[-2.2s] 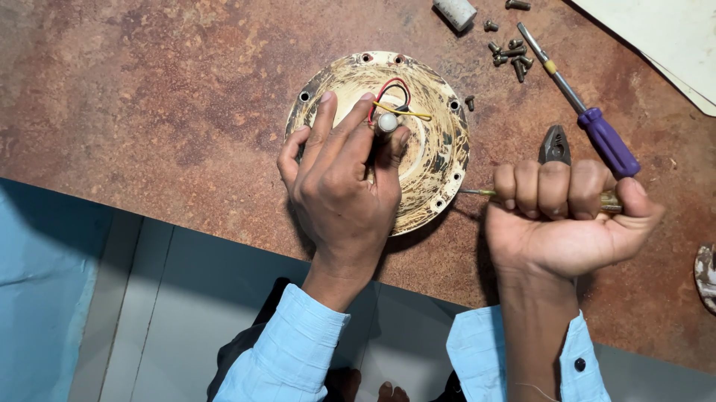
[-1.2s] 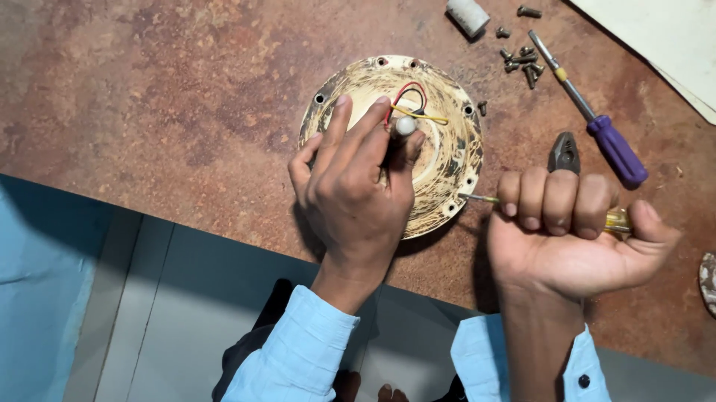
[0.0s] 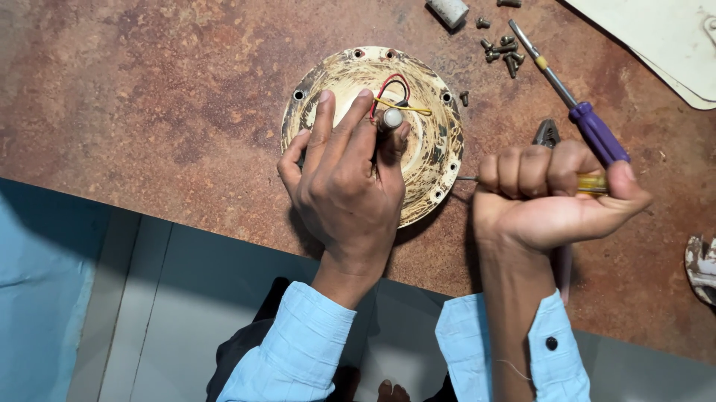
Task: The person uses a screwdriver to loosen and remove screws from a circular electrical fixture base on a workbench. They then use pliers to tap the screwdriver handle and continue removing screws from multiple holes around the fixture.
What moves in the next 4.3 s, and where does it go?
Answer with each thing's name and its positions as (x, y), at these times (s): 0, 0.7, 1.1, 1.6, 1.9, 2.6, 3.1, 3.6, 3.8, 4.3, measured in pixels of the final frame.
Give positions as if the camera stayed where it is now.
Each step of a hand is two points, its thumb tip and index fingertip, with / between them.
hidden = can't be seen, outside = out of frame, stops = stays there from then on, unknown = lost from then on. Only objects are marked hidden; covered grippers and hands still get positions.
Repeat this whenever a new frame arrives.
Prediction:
yellow-handled screwdriver: (550, 182) (516, 195) (548, 190) (556, 183) (553, 183) (541, 181) (554, 179) (530, 185) (511, 191) (556, 171)
right hand: (620, 169)/(563, 195) (556, 187)/(507, 219) (622, 173)/(547, 206) (642, 162)/(578, 193) (632, 166)/(572, 196) (627, 156)/(545, 200) (636, 158)/(580, 190) (580, 172)/(515, 206) (550, 183)/(505, 212) (645, 151)/(573, 189)

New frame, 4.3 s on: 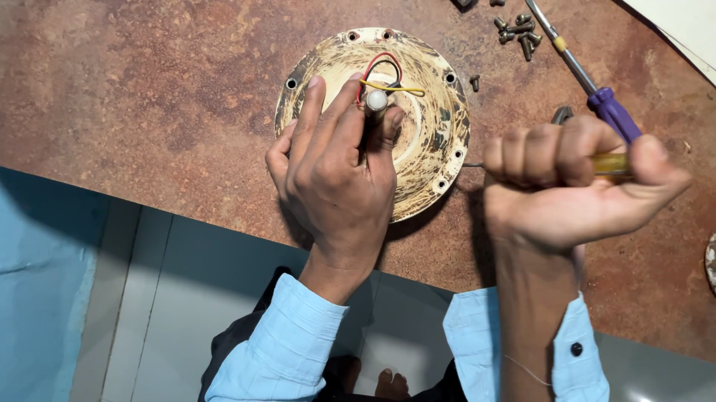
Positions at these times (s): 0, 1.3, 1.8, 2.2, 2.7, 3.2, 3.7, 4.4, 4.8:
yellow-handled screwdriver: (568, 164) (568, 167) (551, 163) (579, 164) (570, 165) (566, 169) (559, 168) (532, 179) (569, 168)
right hand: (668, 142)/(586, 184) (660, 142)/(593, 178) (634, 112)/(574, 182) (677, 142)/(611, 175) (666, 143)/(595, 177) (659, 153)/(586, 178) (639, 155)/(562, 184) (593, 165)/(522, 202) (671, 150)/(579, 186)

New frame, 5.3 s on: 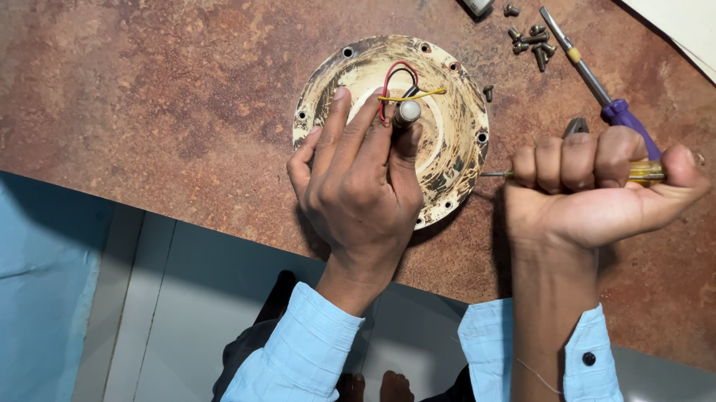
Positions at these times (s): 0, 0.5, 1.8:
right hand: (689, 152)/(613, 182) (674, 159)/(584, 194) (691, 152)/(618, 185)

